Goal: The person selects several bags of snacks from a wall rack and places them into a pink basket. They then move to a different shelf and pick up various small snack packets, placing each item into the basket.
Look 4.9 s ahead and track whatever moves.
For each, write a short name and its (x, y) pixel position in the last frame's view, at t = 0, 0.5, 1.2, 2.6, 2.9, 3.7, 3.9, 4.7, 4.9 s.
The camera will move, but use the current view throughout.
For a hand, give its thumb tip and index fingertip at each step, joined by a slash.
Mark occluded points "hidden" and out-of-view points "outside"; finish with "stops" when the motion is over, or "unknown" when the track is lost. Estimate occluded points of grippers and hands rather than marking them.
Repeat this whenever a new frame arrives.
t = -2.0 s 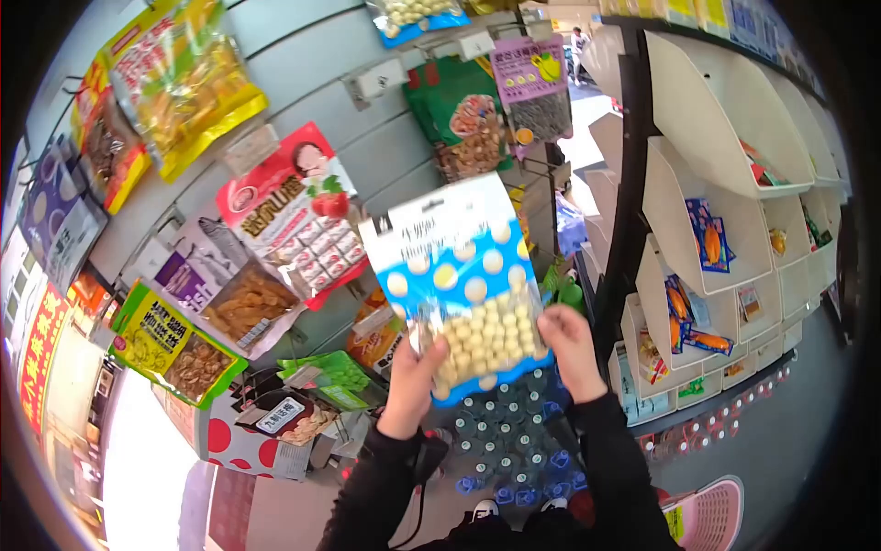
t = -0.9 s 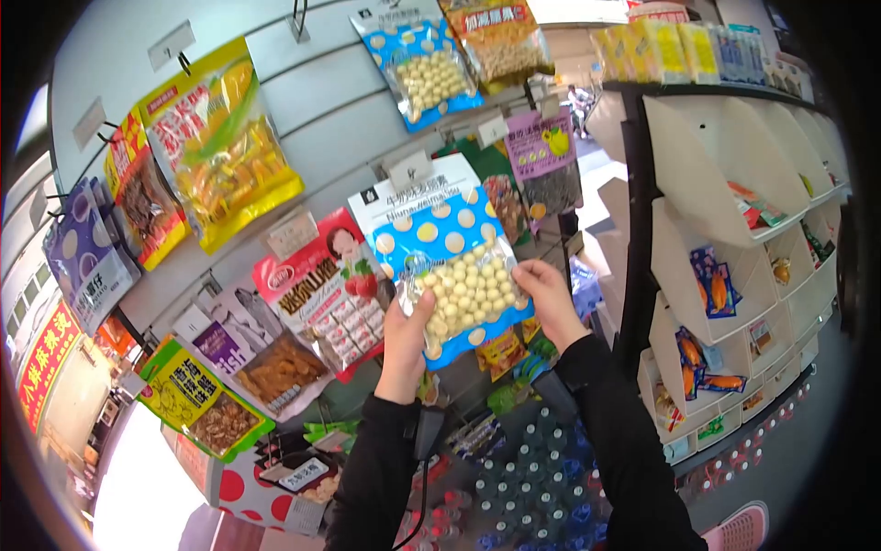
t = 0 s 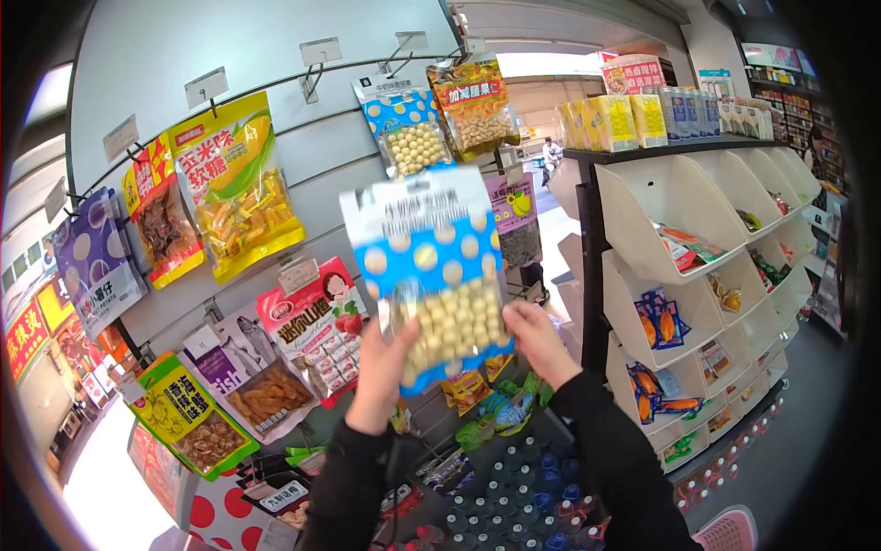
blue polka-dot bag of milk balls: (429, 280) (430, 145) (423, 154) (433, 109) (429, 107) (417, 124) (419, 131) hidden hidden
left hand: (415, 322)/(409, 307) (401, 145)/(409, 145) (412, 185)/(406, 172) (419, 122)/(410, 118) (417, 120)/(410, 115) (419, 145)/(410, 141) (423, 154)/(402, 149) outside outside
right hand: (505, 309)/(497, 315) (504, 190)/(494, 192) (494, 199)/(485, 202) (493, 154)/(487, 138) (489, 150)/(489, 137) (488, 195)/(487, 180) (512, 256)/(506, 238) outside outside

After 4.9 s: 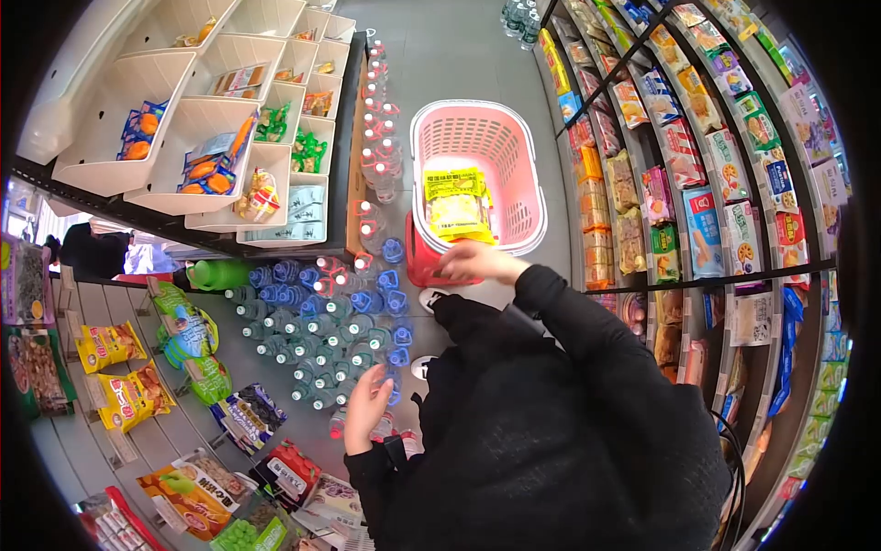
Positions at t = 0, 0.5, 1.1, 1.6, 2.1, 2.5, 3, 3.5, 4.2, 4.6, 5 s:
lime-green bag of durian candy: (457, 204) (455, 196) (452, 195) (462, 74) (195, 506) hidden hidden hidden hidden hidden hidden
left hand: (390, 383)/(380, 366) (416, 362)/(403, 354) (415, 319)/(401, 316) (387, 312)/(372, 297) (289, 546)/(250, 516) unknown
right hand: (451, 270)/(442, 267) (472, 223)/(480, 220) (442, 173)/(435, 170) (496, 87)/(490, 84) (250, 432)/(255, 439) unknown

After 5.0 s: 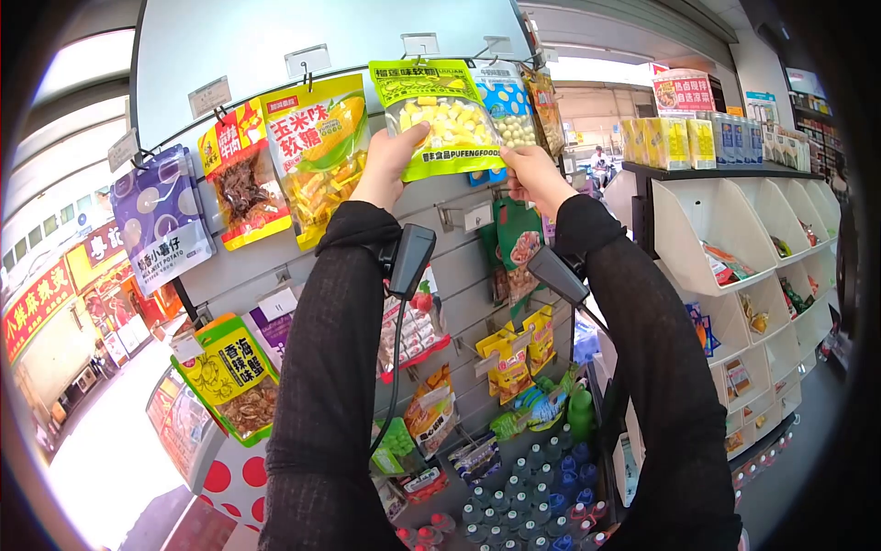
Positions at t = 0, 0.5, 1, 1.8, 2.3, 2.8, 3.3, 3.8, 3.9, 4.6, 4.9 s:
yellow bag of corn candy: hidden hidden hidden outside outside outside (712, 518) (433, 457) (399, 441) (311, 236) (325, 174)
left hand: (424, 125)/(422, 124) (433, 148)/(424, 145) (485, 268)/(453, 226) outside outside outside outside/(655, 534) (415, 487)/(417, 465) (384, 474)/(386, 449) (271, 260)/(290, 247) (292, 194)/(300, 186)
right hand: (501, 150)/(502, 168) (521, 194)/(522, 195) (591, 457)/(583, 443) outside outside unknown

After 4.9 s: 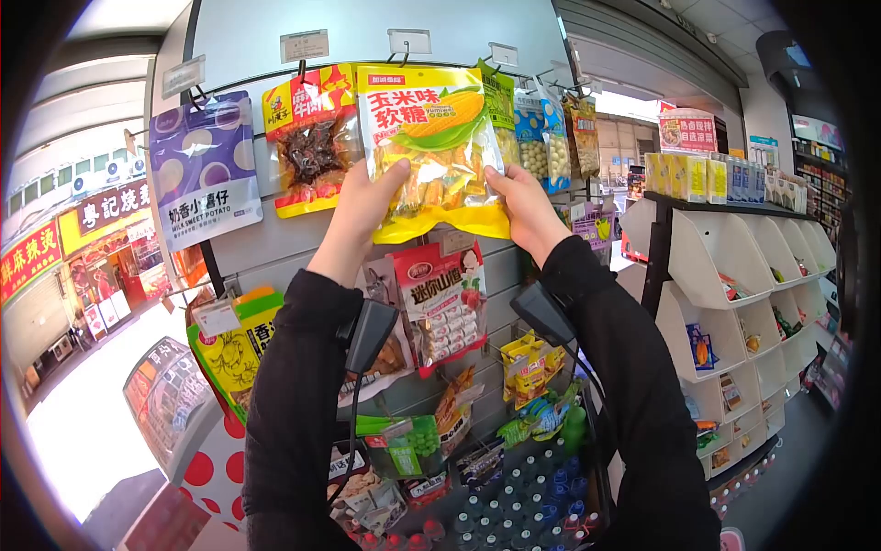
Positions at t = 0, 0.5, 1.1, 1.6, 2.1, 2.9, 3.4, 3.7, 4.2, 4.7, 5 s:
yellow bag of corn candy: (432, 152) (424, 125) (419, 127) (420, 141) (540, 217) stops
red and yellow bag of spicy beef: hidden hidden hidden hidden outside outside outside outside (700, 520) (541, 545) (483, 539)
left hand: (406, 161)/(405, 157) (396, 132)/(396, 127) (395, 129)/(398, 127) (400, 176)/(385, 164) (527, 481)/(540, 464) outside outside outside (664, 543)/(669, 536) outside outside
right hand: (487, 167)/(480, 166) (476, 132)/(469, 133) (470, 136)/(463, 135) (489, 189)/(493, 185) (576, 506)/(572, 502) outside outside unknown

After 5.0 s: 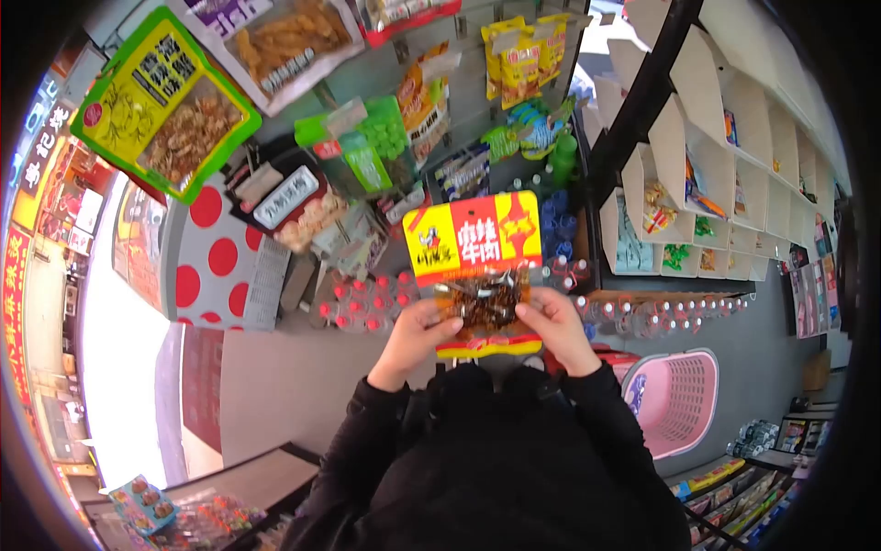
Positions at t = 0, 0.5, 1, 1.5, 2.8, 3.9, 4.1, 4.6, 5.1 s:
red and yellow bag of spicy beef: (479, 275) (484, 227) (583, 163) (599, 175) (641, 220) (487, 282) (494, 289) (537, 266) (629, 248)
left hand: (458, 323)/(464, 307) (451, 295)/(454, 281) (512, 245)/(507, 238) (538, 250)/(536, 238) (556, 271)/(557, 257) (478, 317)/(480, 309) (485, 329)/(486, 324) (503, 319)/(505, 306) (554, 292)/(558, 284)
right hand: (521, 308)/(513, 296) (509, 291)/(507, 286) (568, 234)/(566, 235) (587, 245)/(583, 240) (609, 273)/(610, 271) (533, 301)/(529, 298) (534, 317)/(533, 316) (549, 307)/(547, 308) (600, 293)/(605, 291)

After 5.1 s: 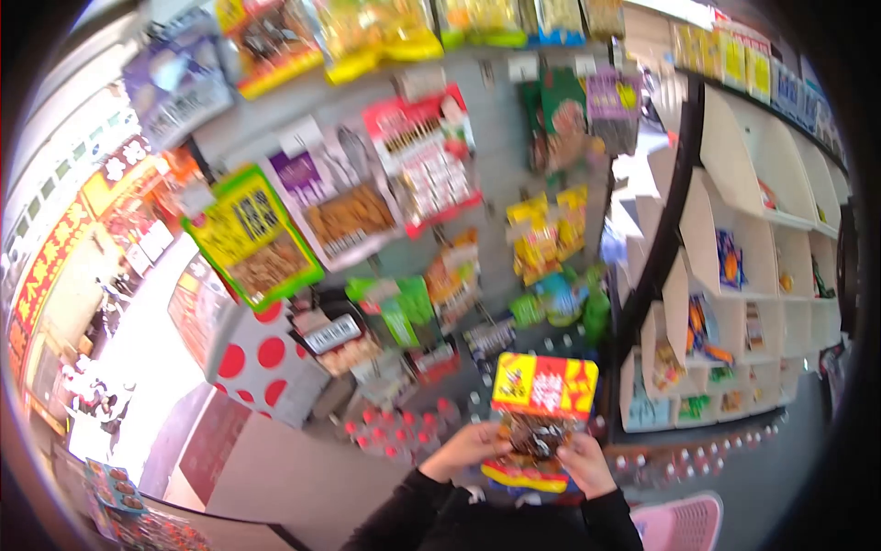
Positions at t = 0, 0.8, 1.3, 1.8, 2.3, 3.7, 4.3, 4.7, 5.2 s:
red and yellow bag of spicy beef: (538, 422) (567, 401) (295, 111) (214, 48) (230, 24) hidden hidden hidden (367, 5)
purple dotted bag of potato snacks: (632, 537) (632, 537) (632, 537) (632, 537) (632, 537) (632, 537) (632, 537) (627, 541) (612, 542)
left hand: (509, 447)/(518, 441) (538, 437)/(545, 424) (275, 171)/(283, 151) (192, 65)/(203, 61) (199, 33)/(210, 27) (410, 363)/(418, 357) (541, 482)/(547, 478) (583, 500)/(587, 494) (621, 501)/(622, 498)
right hand: (559, 451)/(564, 450) (593, 436)/(597, 440) (379, 133)/(382, 143) (256, 29)/(262, 35) outside/(265, 2) (435, 366)/(434, 351) (643, 544)/(645, 540) outside (620, 543)/(612, 544)

